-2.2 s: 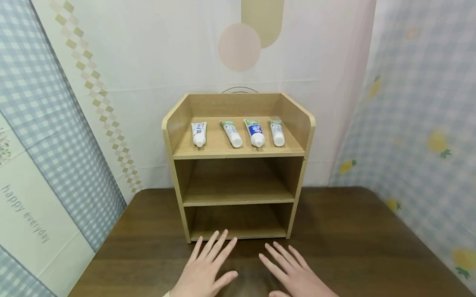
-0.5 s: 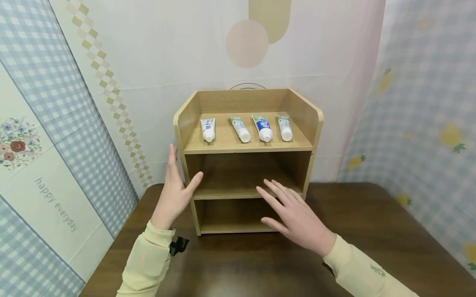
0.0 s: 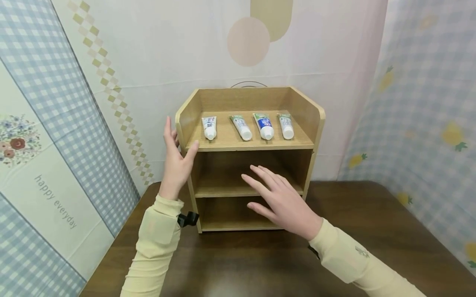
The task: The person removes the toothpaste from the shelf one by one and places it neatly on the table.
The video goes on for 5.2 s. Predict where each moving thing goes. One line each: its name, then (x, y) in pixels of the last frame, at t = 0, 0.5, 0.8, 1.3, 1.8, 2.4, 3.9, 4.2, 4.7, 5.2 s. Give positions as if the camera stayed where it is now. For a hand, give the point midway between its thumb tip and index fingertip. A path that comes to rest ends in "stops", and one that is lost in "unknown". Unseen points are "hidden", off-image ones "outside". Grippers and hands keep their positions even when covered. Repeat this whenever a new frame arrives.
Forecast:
white toothpaste tube with blue lettering: (210, 127) (210, 127) (210, 127) (210, 127) (210, 127) (209, 127) (212, 138) (214, 139) (216, 146) (224, 154)
right hand: (247, 191) (241, 185) (232, 177) (213, 154) (206, 135) (206, 141) (219, 147) (221, 151) (225, 162) (233, 169)

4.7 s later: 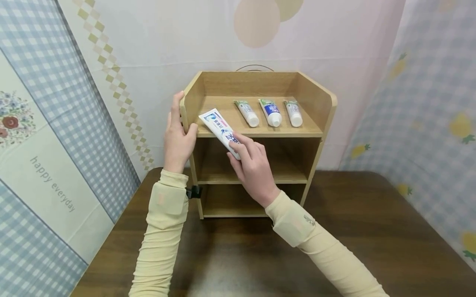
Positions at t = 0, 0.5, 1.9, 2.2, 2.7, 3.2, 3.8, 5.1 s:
white toothpaste tube with blue lettering: (222, 133) (230, 141) (257, 177) (261, 188) (280, 204) (291, 210) (306, 223) (337, 213)
right hand: (231, 149) (239, 158) (271, 192) (276, 203) (293, 217) (304, 223) (321, 237) (349, 227)

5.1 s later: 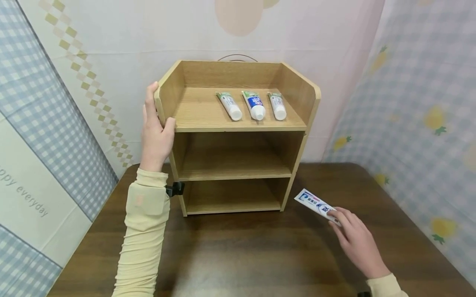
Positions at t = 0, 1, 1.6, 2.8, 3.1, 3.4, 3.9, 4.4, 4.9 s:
white toothpaste tube with blue lettering: (320, 207) (307, 196) (304, 195) (302, 202) stops
right hand: (331, 219) (313, 197) (308, 197) (303, 203) (305, 198) (304, 192) (283, 180) (256, 152) (240, 126)

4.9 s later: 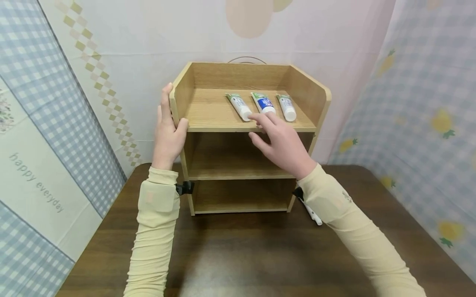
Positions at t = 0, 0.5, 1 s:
right hand: (251, 127) (240, 112) (238, 110)

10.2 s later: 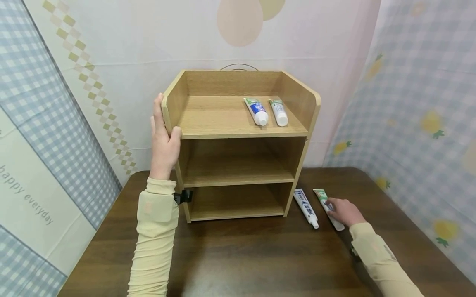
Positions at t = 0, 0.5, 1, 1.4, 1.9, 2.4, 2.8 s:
right hand: (328, 209) (329, 208) (310, 199) (289, 187) (283, 143) (268, 120) (258, 114)

